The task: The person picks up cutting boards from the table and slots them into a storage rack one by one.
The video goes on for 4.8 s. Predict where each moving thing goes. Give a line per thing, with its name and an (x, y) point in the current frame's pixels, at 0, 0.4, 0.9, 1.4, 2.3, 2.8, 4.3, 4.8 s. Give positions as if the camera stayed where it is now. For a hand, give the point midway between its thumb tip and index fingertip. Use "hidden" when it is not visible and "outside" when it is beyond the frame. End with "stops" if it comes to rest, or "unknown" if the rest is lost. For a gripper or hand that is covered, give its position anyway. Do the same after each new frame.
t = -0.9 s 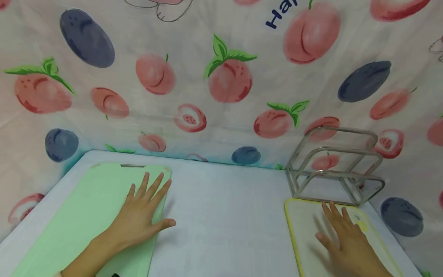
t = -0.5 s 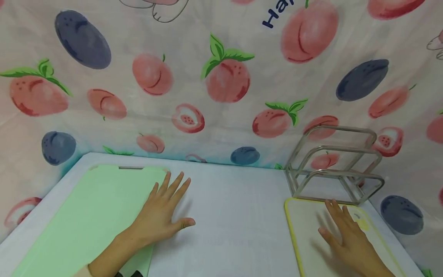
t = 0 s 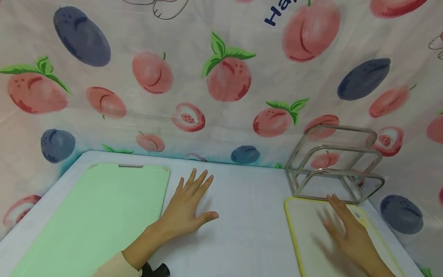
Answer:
left hand: (217, 195) (235, 195) (258, 201) (269, 199) (291, 197) (293, 193) (302, 197) (299, 195)
right hand: (326, 208) (339, 203) (357, 197) (369, 197) (378, 197) (382, 197) (369, 192) (365, 190)

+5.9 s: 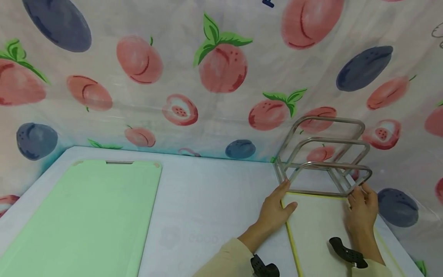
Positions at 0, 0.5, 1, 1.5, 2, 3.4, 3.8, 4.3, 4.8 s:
metal wire storage rack: (322, 157) (321, 156) (320, 156) (319, 156) (318, 156) (314, 155) (313, 155) stops
left hand: (293, 191) (292, 191) (291, 191) (290, 190) (290, 189) (286, 187) (285, 186) (282, 185) (280, 185)
right hand: (360, 184) (360, 184) (359, 183) (357, 183) (356, 183) (353, 181) stops

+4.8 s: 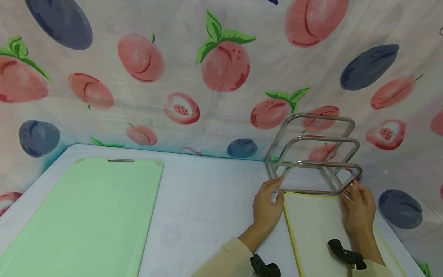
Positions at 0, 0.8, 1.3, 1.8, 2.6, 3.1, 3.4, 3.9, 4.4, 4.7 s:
metal wire storage rack: (313, 155) (311, 155) (309, 153) (308, 154) (306, 153) (304, 153) stops
left hand: (282, 185) (280, 184) (277, 183) (277, 183) (275, 182) (271, 182) (269, 182) (268, 182) stops
right hand: (353, 184) (352, 182) (351, 182) (350, 182) (349, 181) (347, 181) (345, 183) (343, 183) stops

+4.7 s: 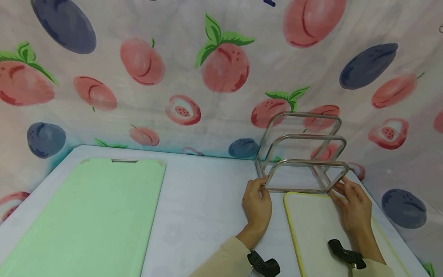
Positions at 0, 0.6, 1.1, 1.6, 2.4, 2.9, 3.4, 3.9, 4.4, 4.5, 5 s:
metal wire storage rack: (301, 153) (299, 153) (297, 152) (297, 153) (295, 153) (294, 152) (292, 152) (290, 152) stops
left hand: (266, 181) (264, 181) (262, 181) (263, 181) (264, 186) (261, 187) (259, 187) (256, 186) stops
right hand: (343, 183) (341, 183) (340, 184) (340, 183) (338, 185) (338, 184) (335, 184) (332, 183) stops

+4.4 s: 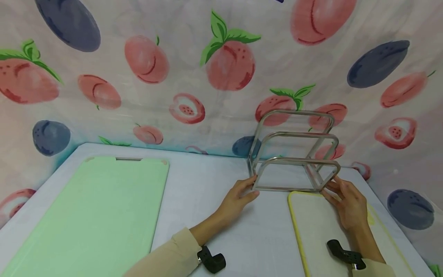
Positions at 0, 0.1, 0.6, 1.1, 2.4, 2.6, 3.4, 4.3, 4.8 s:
metal wire storage rack: (293, 151) (292, 151) (292, 151) (291, 150) (286, 151) (284, 151) (277, 151) (272, 150) (271, 150)
left hand: (258, 184) (258, 183) (257, 183) (256, 182) (253, 179) (252, 181) (241, 182) (231, 187) (231, 185)
right hand: (336, 183) (336, 183) (335, 182) (334, 181) (330, 181) (329, 181) (322, 182) (316, 182) (314, 182)

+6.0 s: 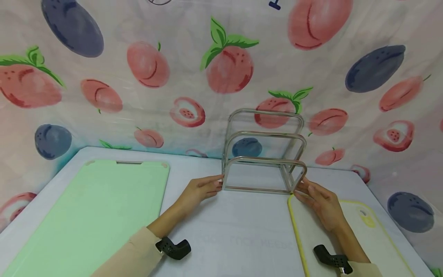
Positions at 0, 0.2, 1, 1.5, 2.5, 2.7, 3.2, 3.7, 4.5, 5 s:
metal wire storage rack: (264, 152) (262, 151) (259, 151) (256, 151) (249, 151) (248, 151) (244, 150) (240, 150) stops
left hand: (222, 180) (221, 178) (217, 176) (214, 176) (206, 173) (205, 173) (201, 172) (196, 171) stops
right hand: (307, 183) (305, 183) (302, 184) (299, 184) (292, 186) (290, 186) (286, 186) (281, 187) stops

